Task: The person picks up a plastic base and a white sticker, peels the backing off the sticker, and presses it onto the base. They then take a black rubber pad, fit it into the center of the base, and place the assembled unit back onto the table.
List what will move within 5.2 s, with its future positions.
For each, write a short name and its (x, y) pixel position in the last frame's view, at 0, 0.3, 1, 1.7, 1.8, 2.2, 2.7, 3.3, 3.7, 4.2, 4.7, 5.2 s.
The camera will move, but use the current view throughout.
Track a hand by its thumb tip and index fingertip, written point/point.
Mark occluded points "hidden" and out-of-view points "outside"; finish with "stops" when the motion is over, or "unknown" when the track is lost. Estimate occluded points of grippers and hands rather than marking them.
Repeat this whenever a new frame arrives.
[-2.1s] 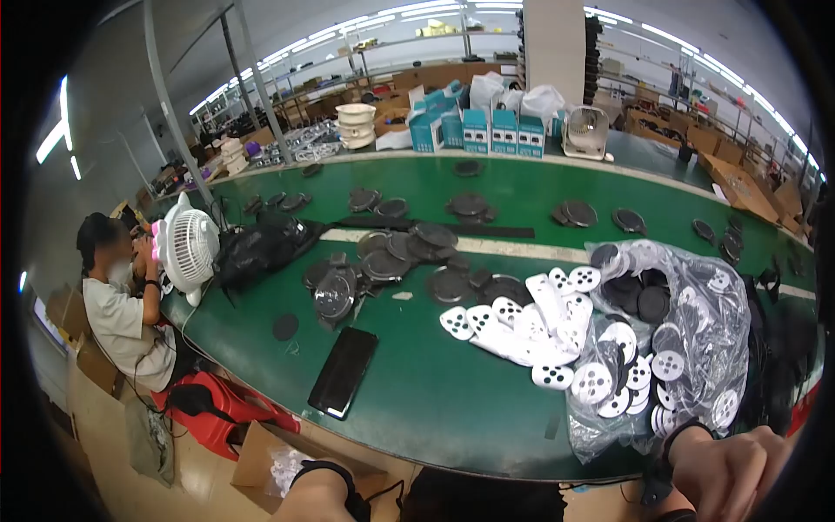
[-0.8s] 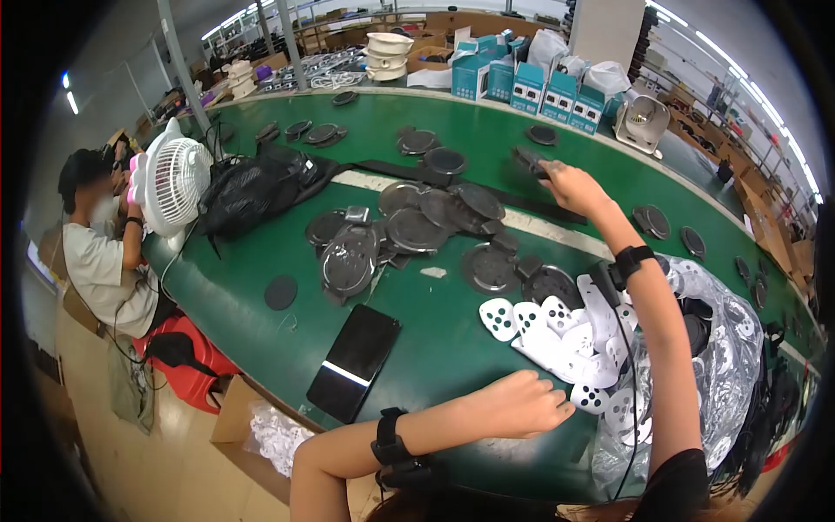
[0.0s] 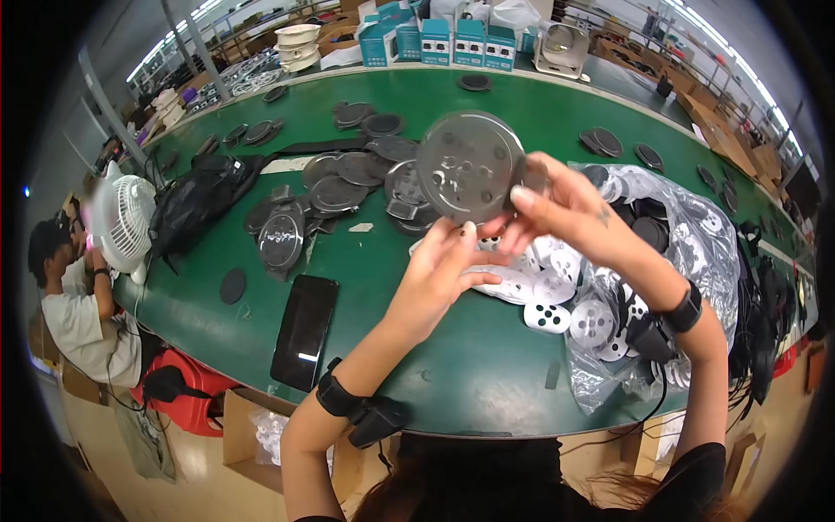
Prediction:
smoky translucent plastic base: (470, 167) (572, 214) (514, 235) (520, 226) (520, 228) (528, 292) (518, 366) (531, 359) (536, 358) (536, 359) (540, 364) (532, 356)
black round adhesive rubber pad: hidden hidden hidden hidden (617, 271) (617, 269) (598, 272) (534, 279) (524, 285) (522, 287) (526, 289) (538, 287)
white perforated sticker backing: hidden hidden hidden hidden (617, 271) (617, 268) (599, 271) (536, 278) (527, 282) (525, 284) (530, 286) (562, 272)
left hand: (468, 229)/(483, 217) (510, 266)/(522, 254) (479, 262)/(485, 234) (459, 249)/(458, 209) (459, 251)/(457, 212) (472, 259)/(495, 257) (523, 303)/(536, 294) (521, 313)/(530, 303) (519, 325)/(526, 313) (521, 325)/(527, 314) (523, 330)/(530, 313) (517, 315)/(517, 312)
right hand: (518, 195)/(498, 184) (561, 278)/(566, 240) (576, 267)/(581, 250) (615, 236)/(613, 229) (625, 249)/(624, 243) (622, 276)/(622, 249) (614, 251)/(613, 247) (543, 307)/(546, 282) (547, 321)/(544, 302) (550, 322)/(545, 305) (546, 326)/(551, 309) (583, 279)/(583, 269)

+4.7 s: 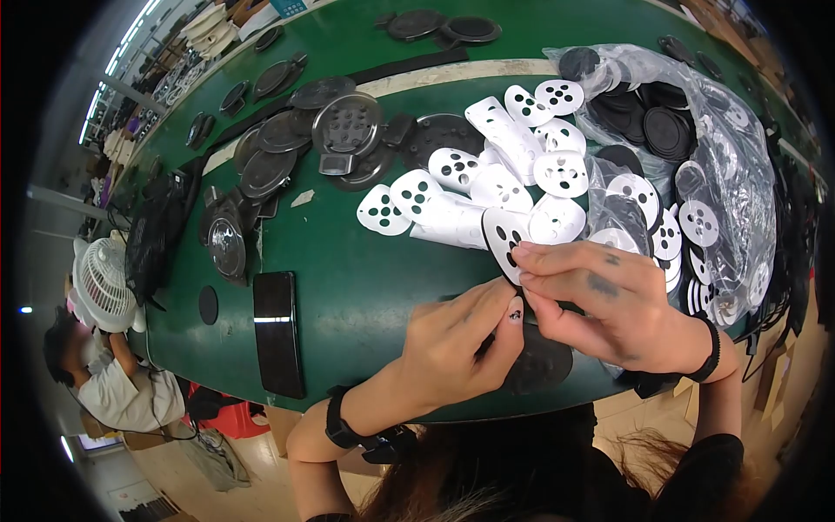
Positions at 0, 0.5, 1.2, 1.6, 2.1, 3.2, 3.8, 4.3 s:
smoky translucent plastic base: (536, 361) (521, 358) (437, 353) (445, 360) (493, 381) (517, 213) (517, 284) (518, 273)
black round adhesive rubber pad: (506, 244) (522, 242) (531, 226) (534, 235) (563, 193) (632, 163) (566, 268) (556, 259)
white perforated sticker backing: (508, 243) (553, 219) (520, 152) hidden hidden hidden hidden hidden
left hand: (509, 308)/(515, 284) (495, 291)/(495, 284) (474, 247)/(496, 299) (500, 268)/(513, 324) (506, 266)/(520, 316) (466, 262)/(484, 222) (477, 330)/(548, 355) (491, 339)/(542, 341)
right hand: (541, 302)/(543, 281) (591, 223)/(588, 209) (562, 238)/(563, 183) (540, 279)/(528, 162) (554, 262)/(541, 154) (654, 180)/(645, 138) (604, 276)/(614, 236) (585, 289)/(606, 259)

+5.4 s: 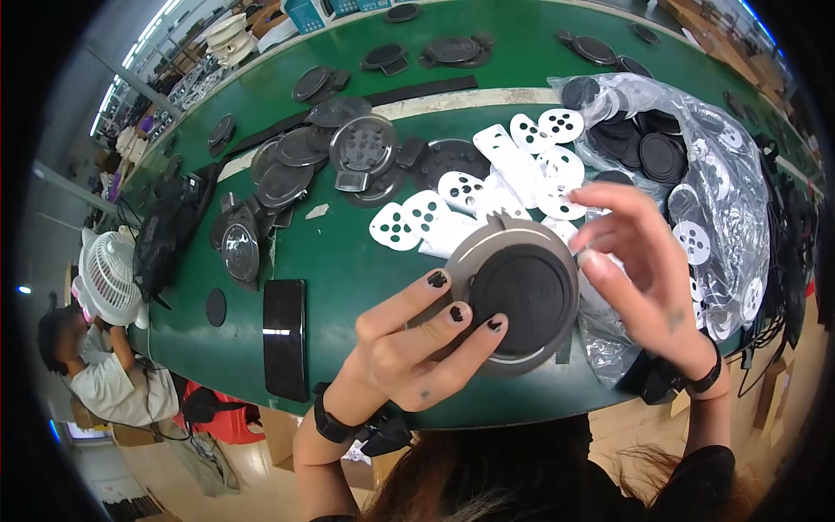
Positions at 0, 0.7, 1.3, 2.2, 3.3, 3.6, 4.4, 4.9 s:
smoky translucent plastic base: (511, 295) (516, 297) (564, 63) (561, 36) stops
black round adhesive rubber pad: (519, 299) (518, 302) (565, 63) (560, 35) stops
smoky translucent plastic base: (453, 50) (453, 50) (453, 50) (513, 40) (327, 153) stops
smoky translucent plastic base: (313, 84) (313, 84) (313, 84) (313, 84) (313, 84) (313, 84) (178, 166) (218, 172)
left hand: (458, 314)/(501, 327) (482, 301)/(501, 312) (457, 260)/(446, 222) (434, 244)/(425, 217) (447, 256)/(427, 230) (446, 257)/(426, 232) (441, 255)/(420, 236) (424, 247)/(412, 222)
right hand: (583, 270)/(567, 234) (562, 293)/(561, 283) (611, 93)/(593, 100) (509, 78)/(498, 45) (340, 152)/(297, 145) (300, 98)/(272, 97) (267, 126)/(233, 123) (296, 108)/(275, 105)

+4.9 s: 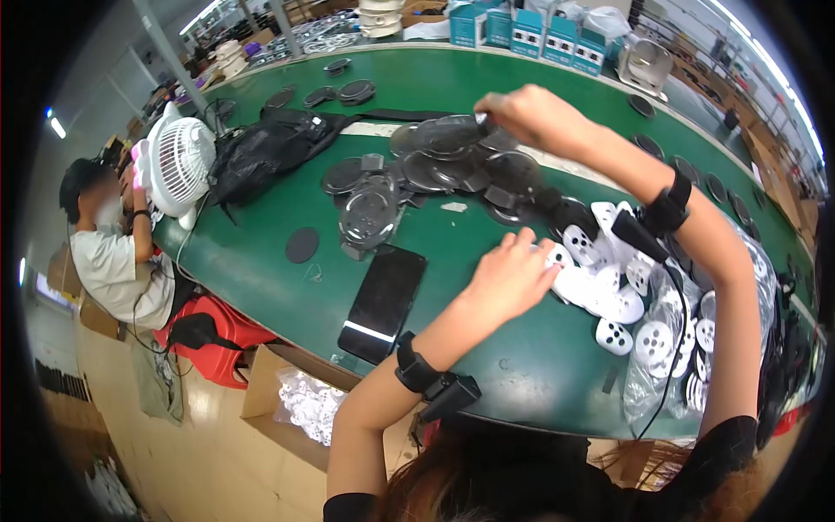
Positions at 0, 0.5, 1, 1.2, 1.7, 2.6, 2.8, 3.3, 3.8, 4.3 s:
smoky translucent plastic base: (447, 133) (577, 144) (613, 246) (619, 281) (617, 339) (591, 376) (591, 373) (596, 365) stops
black round adhesive rubber pad: hidden hidden hidden hidden (712, 277) (623, 300) (617, 296) (613, 298) (612, 297) (617, 286)
white perforated sticker backing: hidden hidden hidden hidden (714, 278) (629, 297) (624, 294) (621, 296) (620, 294) (658, 264)
left hand: (552, 271)/(546, 250) (562, 221)/(566, 201) (589, 267)/(604, 255) (593, 272)/(601, 276) (607, 311)/(614, 300) (608, 325)/(603, 328) (606, 326)/(600, 327) (603, 325)/(600, 325) (600, 331)/(599, 324) (592, 302)/(593, 313)
right hand: (504, 122)/(485, 108) (631, 159)/(614, 143) (688, 297)/(688, 287) (686, 314)/(690, 304) (723, 279)/(725, 272) (630, 340)/(637, 318) (623, 340)/(630, 323) (630, 335)/(632, 318) (626, 334)/(631, 320) (674, 264)/(672, 260)

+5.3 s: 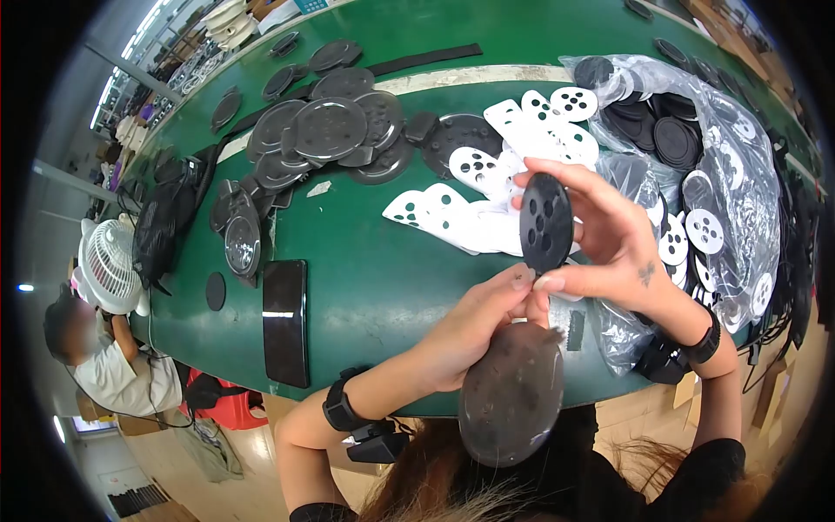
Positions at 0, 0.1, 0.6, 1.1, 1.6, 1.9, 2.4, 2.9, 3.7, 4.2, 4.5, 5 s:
smoky translucent plastic base: (511, 394) (534, 377) (506, 229) (508, 229) (505, 236) (507, 236) (530, 223) (535, 231) (572, 163) (559, 38) stops
black round adhesive rubber pad: (545, 223) (553, 211) (562, 196) (540, 214) (534, 221) (532, 221) (540, 223) (542, 232) (578, 161) (559, 36) stops
smoky translucent plastic base: (461, 140) (461, 140) (461, 140) (461, 140) (461, 140) (461, 140) (461, 140) (461, 140) (461, 140) (461, 140) (461, 140) (450, 169)
left hand: (523, 266)/(542, 291) (512, 259)/(535, 295) (452, 247)/(471, 199) (495, 285)/(485, 198) (500, 289)/(489, 202) (499, 289)/(491, 204) (492, 279)/(494, 205) (486, 273)/(492, 206) (463, 240)/(461, 186) (423, 202)/(427, 162) (422, 194)/(439, 163) (424, 184)/(403, 153)
right hand: (544, 291)/(533, 159) (555, 273)/(543, 151) (596, 210)/(593, 145) (573, 213)/(586, 167) (569, 221)/(585, 179) (571, 225)/(581, 184) (553, 275)/(564, 207) (557, 276)/(559, 212) (626, 153)/(605, 159) (675, 162)/(665, 148) (678, 210)/(673, 193) (661, 150)/(675, 145)

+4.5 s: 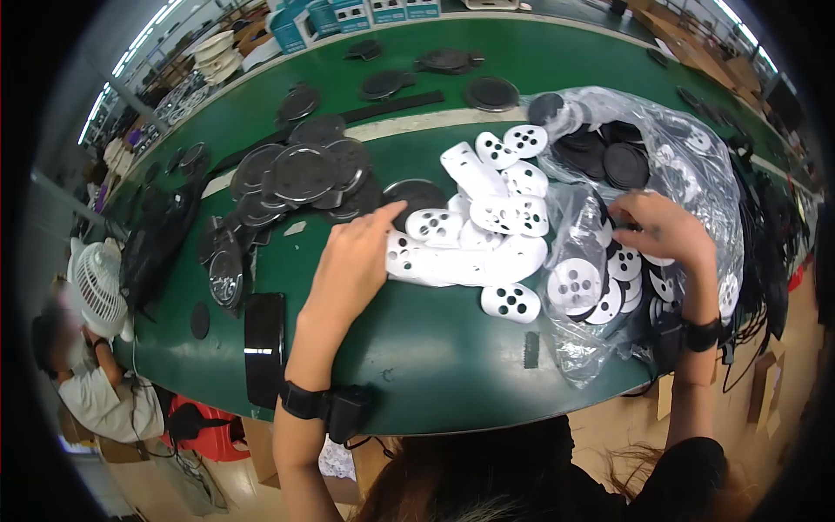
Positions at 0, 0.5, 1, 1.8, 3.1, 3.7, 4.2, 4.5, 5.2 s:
smoky translucent plastic base: (416, 200) (410, 210) (330, 177) (473, 259) (496, 332) (497, 330) (504, 325) (499, 318) (522, 372)
black round adhesive rubber pad: hidden (595, 163) (548, 203) (546, 258) (499, 271) (498, 276) (506, 282) (502, 258) (508, 272)
white perforated sticker backing: hidden hidden (548, 200) (546, 258) (500, 270) (499, 275) (513, 260) (586, 165) hidden
left hand: (384, 233)/(398, 205) (387, 224)/(368, 196) (317, 211)/(329, 197) (427, 270)/(405, 282) (494, 316)/(486, 310) (496, 321)/(491, 311) (494, 315)/(486, 310) (472, 295)/(473, 302) (489, 306)/(510, 328)
right hand: (626, 229)/(620, 214) (602, 177)/(617, 169) (584, 215)/(587, 195) (575, 258)/(560, 224) (523, 320)/(523, 301) (527, 328)/(526, 309) (541, 298)/(541, 286) (603, 195)/(604, 177) (525, 333)/(510, 230)

